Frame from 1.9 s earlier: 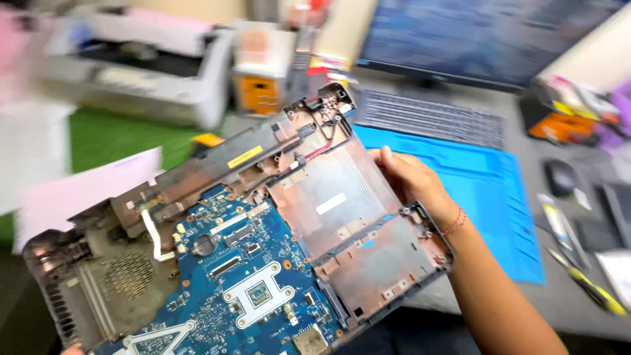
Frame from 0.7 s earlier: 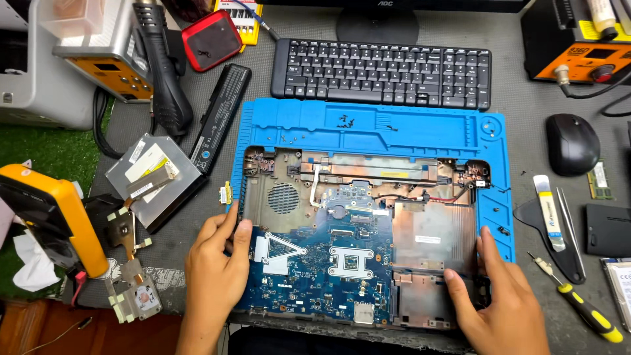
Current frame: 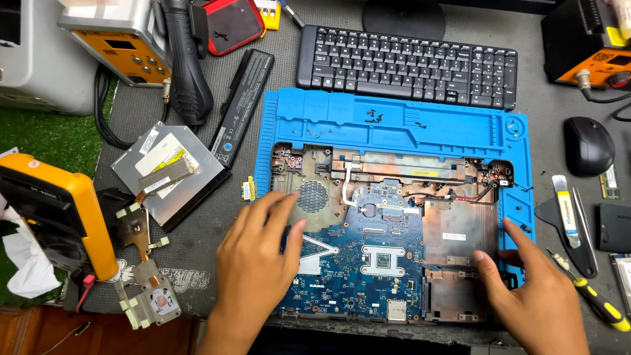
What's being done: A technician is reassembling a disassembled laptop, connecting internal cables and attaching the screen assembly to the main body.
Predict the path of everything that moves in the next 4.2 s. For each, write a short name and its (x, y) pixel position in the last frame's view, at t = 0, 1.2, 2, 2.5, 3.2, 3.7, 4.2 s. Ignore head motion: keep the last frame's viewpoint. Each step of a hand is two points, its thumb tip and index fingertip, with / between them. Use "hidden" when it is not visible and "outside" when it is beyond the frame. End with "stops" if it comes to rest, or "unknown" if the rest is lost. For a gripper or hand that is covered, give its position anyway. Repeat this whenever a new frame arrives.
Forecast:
laptop base with blue motherboard: (386, 235) (386, 235) (386, 235) (386, 235) (378, 238) (393, 249) (390, 247)
left hand: (304, 223)/(299, 197) (351, 217)/(347, 201) (350, 201)/(347, 202) (355, 202)/(349, 201) (265, 293)/(253, 263) (261, 309)/(279, 293) (277, 318)/(279, 289)
right hand: (480, 258)/(507, 220) (496, 269)/(504, 236) (490, 266)/(497, 234) (494, 268)/(499, 237) (525, 300)/(519, 293) (523, 308)/(518, 303) (523, 311)/(519, 305)

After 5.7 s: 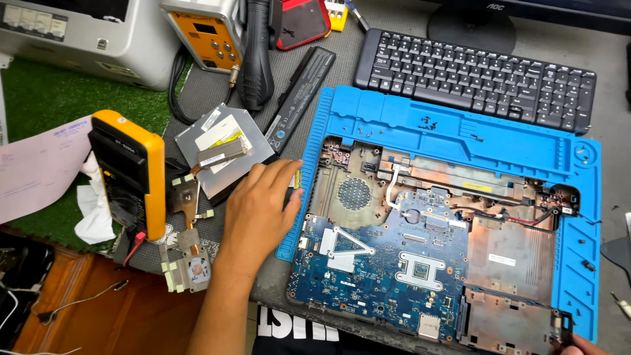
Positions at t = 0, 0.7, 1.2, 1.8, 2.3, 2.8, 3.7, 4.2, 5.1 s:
small wireless card with white and yellow label: (296, 179) (311, 181) (538, 238) (475, 220) (440, 210) (429, 217) stops
left hand: (297, 192)/(298, 167) (327, 197)/(321, 172) (532, 251)/(621, 236) (476, 188)/(598, 192) (416, 196)/(434, 182) (419, 203)/(421, 195) (418, 206)/(416, 197) (419, 219)/(420, 201) (428, 207)/(419, 207)

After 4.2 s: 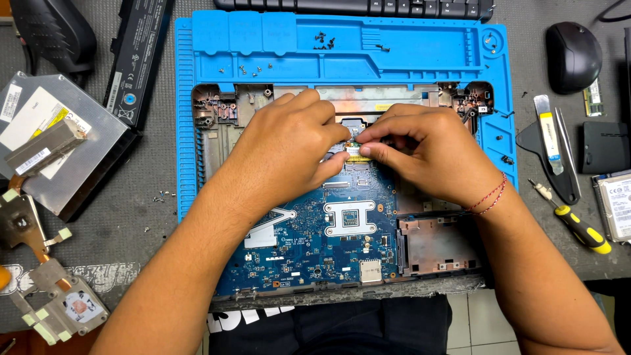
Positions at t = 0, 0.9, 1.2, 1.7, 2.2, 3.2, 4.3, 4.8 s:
yellow and black screwdriver: (574, 220) (574, 220) (574, 220) (574, 220) (574, 220) (574, 220) (573, 216) (583, 240)
left hand: (344, 158)/(341, 137) (350, 142)/(341, 145) (349, 143)/(341, 148) (352, 144)/(340, 145) (351, 154)/(342, 145) (346, 180)/(338, 153) unknown
right hand: (361, 151)/(357, 143) (364, 142)/(360, 138) (364, 144)/(360, 141) (363, 145)/(359, 142) (362, 153)/(358, 146) (365, 171)/(358, 149) (591, 220)/(603, 206) (589, 258)/outside

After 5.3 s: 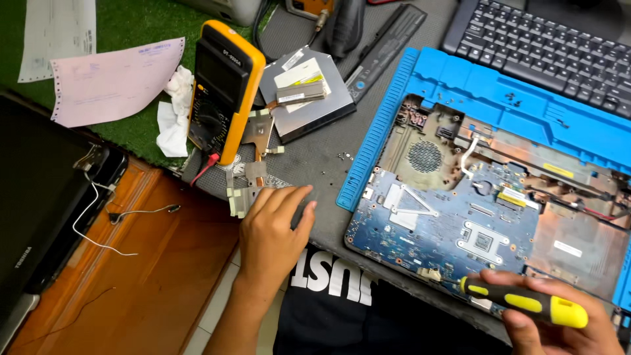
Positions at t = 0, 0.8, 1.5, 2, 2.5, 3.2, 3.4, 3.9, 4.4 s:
yellow and black screwdriver: (503, 296) (528, 257) (544, 250) (492, 270) (483, 280) (520, 295) (524, 298) (526, 296) (537, 305)
tiny screw: hidden hidden hidden hidden hidden (416, 236) (413, 256) (413, 257) (422, 259)
left hand: (311, 201)/(310, 187) (325, 159)/(330, 151) (338, 147)/(348, 134) (407, 229)/(402, 215) (400, 223)/(403, 224) (411, 234)/(409, 230) (410, 239)/(404, 237) (417, 248)/(399, 235) (425, 253)/(407, 238)
right hand: (515, 311)/(529, 283) (559, 269)/(563, 245) (572, 268)/(583, 246) (506, 287)/(524, 270) (493, 296)/(517, 281) (537, 306)/(564, 290) (544, 312)/(567, 290) (544, 310)/(569, 287) (560, 320)/(581, 301)

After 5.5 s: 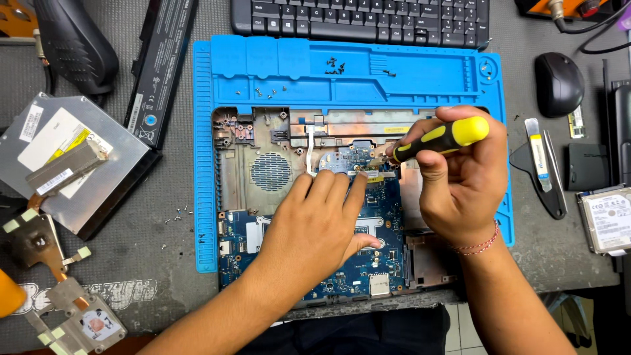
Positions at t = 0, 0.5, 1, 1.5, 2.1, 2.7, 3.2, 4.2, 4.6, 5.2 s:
yellow and black screwdriver: (430, 141) (425, 142) (449, 144) (480, 202) (451, 209) (438, 152) (422, 149) (411, 152) (409, 152) (404, 157)
tiny screw: hidden hidden (378, 152) (347, 197) hidden hidden hidden hidden hidden hidden
left hand: (376, 245)/(357, 174) (378, 241)/(358, 172) (374, 219)/(354, 174) (357, 199)/(356, 193) (352, 196)/(352, 181) (372, 212)/(363, 173) (368, 211)/(363, 172) (457, 170)/(441, 155) (436, 174)/(473, 127) (445, 166)/(478, 92)
right hand: (428, 151)/(444, 120) (423, 153)/(440, 121) (453, 155)/(472, 125) (485, 207)/(525, 181) (428, 222)/(510, 191) (429, 164)/(472, 133) (409, 162)/(446, 132) (393, 146)/(402, 143) (386, 156)/(409, 158) (385, 162)/(406, 155)

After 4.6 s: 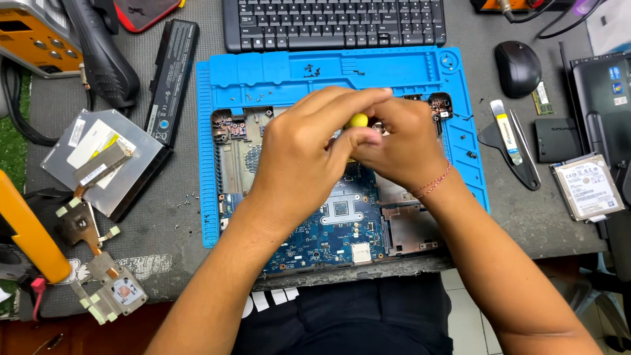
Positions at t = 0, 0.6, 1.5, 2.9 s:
left hand: (372, 132)/(384, 90) (367, 120)/(372, 61) (342, 118)/(369, 70) (374, 130)/(354, 54)
right hand: (350, 133)/(366, 132) (349, 137)/(363, 129) (343, 150)/(343, 114) (355, 137)/(359, 132)

